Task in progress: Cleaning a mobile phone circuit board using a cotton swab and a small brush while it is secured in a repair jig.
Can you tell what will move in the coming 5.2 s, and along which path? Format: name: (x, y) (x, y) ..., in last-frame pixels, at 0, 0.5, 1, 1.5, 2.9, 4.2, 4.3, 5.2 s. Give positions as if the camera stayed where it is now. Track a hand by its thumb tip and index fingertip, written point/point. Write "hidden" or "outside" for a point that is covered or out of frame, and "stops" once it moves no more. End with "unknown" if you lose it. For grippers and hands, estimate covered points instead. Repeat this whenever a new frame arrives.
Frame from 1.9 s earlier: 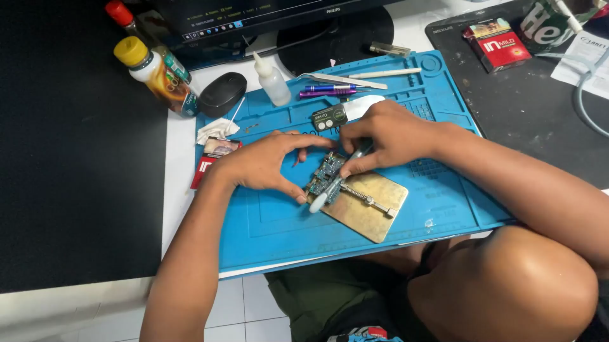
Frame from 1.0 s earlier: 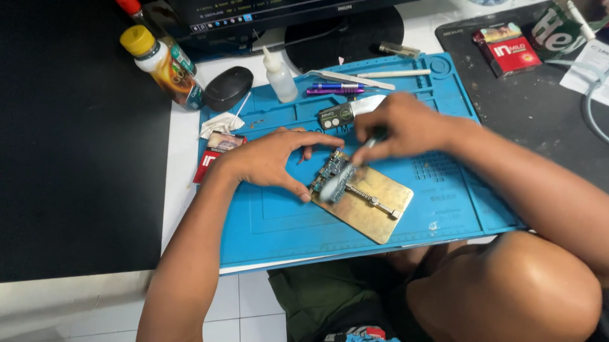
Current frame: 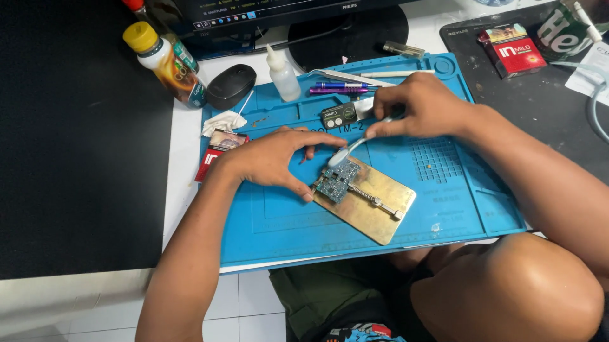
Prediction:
pale gray-green toothbrush: (364, 138) (359, 150) (355, 169) (356, 167) (365, 140) (368, 131) (359, 148) (349, 175)
right hand: (366, 132)/(380, 117) (361, 148)/(375, 130) (355, 165)/(369, 146) (357, 165)/(368, 144) (368, 136)/(381, 122) (370, 128)/(383, 113) (364, 148)/(377, 130) (351, 174)/(364, 152)

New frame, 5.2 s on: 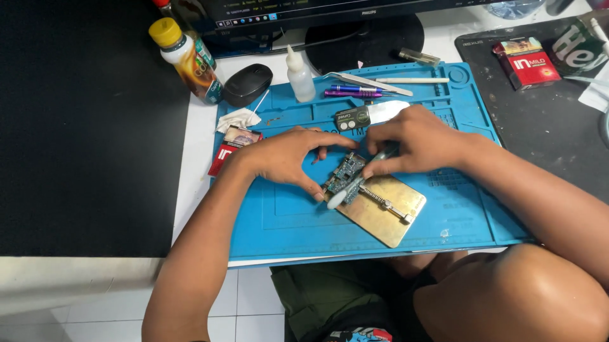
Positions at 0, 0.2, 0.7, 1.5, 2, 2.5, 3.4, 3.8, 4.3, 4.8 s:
pale gray-green toothbrush: (361, 177) (381, 134) (372, 143) (379, 138) (370, 154) (363, 170) (365, 168) (366, 168) (372, 148) (382, 134)
right hand: (363, 176)/(376, 155) (382, 131)/(398, 117) (374, 141)/(388, 124) (382, 135)/(397, 119) (373, 153)/(387, 137) (365, 167)/(378, 148) (366, 163)/(378, 147) (368, 162)/(379, 145) (376, 146)/(388, 132) (386, 132)/(400, 116)

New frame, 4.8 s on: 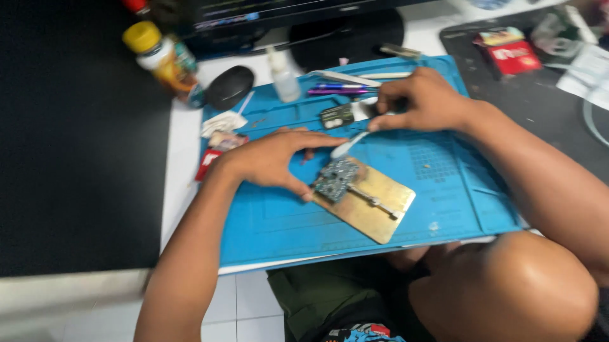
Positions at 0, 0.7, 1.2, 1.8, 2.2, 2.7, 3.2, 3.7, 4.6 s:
pale gray-green toothbrush: (367, 131) (357, 157) (366, 130) (354, 151) (353, 156) (353, 153) (360, 134) (363, 137) (348, 171)
right hand: (371, 128)/(384, 111) (357, 158)/(370, 138) (366, 124)/(381, 116) (356, 149)/(372, 135) (352, 150)/(368, 141) (356, 150)/(370, 138) (363, 131)/(378, 123) (363, 131)/(379, 125) (351, 168)/(364, 148)

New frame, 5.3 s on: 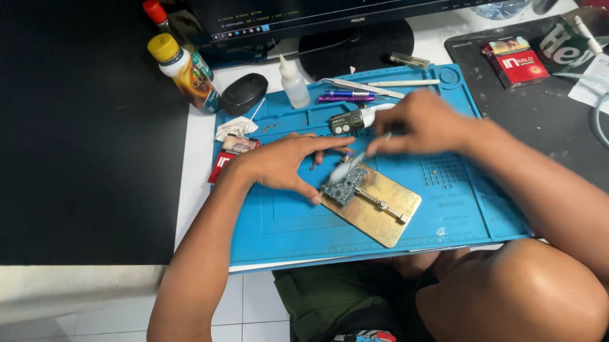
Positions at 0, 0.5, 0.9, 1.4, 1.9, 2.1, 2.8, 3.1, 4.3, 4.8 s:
pale gray-green toothbrush: (364, 154) (356, 179) (358, 175) (359, 178) (362, 175) (365, 167) (368, 157) (362, 172) (365, 165) (374, 145)
right hand: (369, 151)/(381, 138) (361, 179)/(372, 160) (362, 176)/(376, 157) (359, 176)/(374, 159) (363, 171)/(376, 156) (368, 163)/(381, 144) (369, 153)/(381, 141) (363, 169)/(377, 154) (368, 160)/(379, 148) (377, 142)/(389, 128)

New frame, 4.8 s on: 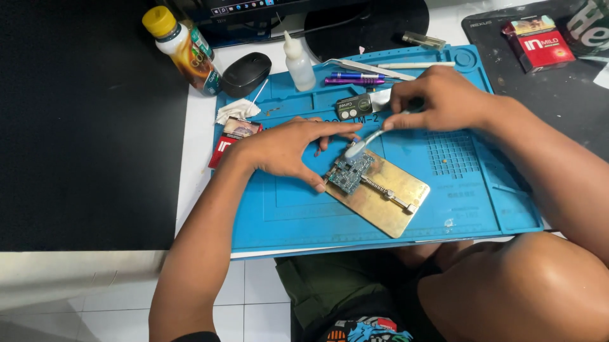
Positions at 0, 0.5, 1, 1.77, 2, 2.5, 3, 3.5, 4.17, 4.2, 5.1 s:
pale gray-green toothbrush: (382, 130) (375, 140) (366, 162) (373, 139) (371, 148) (378, 134) (376, 137) (368, 156) (381, 129) (382, 128) (368, 155)
right hand: (385, 128)/(397, 113) (378, 137)/(393, 122) (369, 158)/(381, 145) (374, 138)/(391, 126) (374, 144)/(387, 131) (379, 130)/(395, 119) (379, 132)/(395, 120) (372, 153)/(384, 139) (381, 129)/(397, 117) (382, 124)/(400, 111) (370, 151)/(385, 138)

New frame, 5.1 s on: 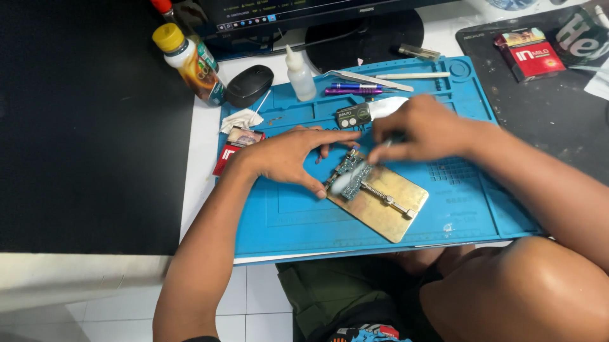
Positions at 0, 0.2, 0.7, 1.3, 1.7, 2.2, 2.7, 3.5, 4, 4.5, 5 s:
pale gray-green toothbrush: (366, 162) (374, 147) (375, 143) (364, 176) (363, 173) (376, 145) (375, 142) (376, 142) (368, 163) (366, 174) (377, 143)
right hand: (368, 159)/(382, 147) (376, 144)/(390, 134) (378, 139)/(392, 127) (366, 170)/(380, 153) (363, 169)/(376, 154) (377, 141)/(392, 129) (379, 135)/(393, 125) (378, 137)/(393, 124) (372, 160)/(384, 144) (367, 173)/(380, 154) (377, 144)/(391, 130)

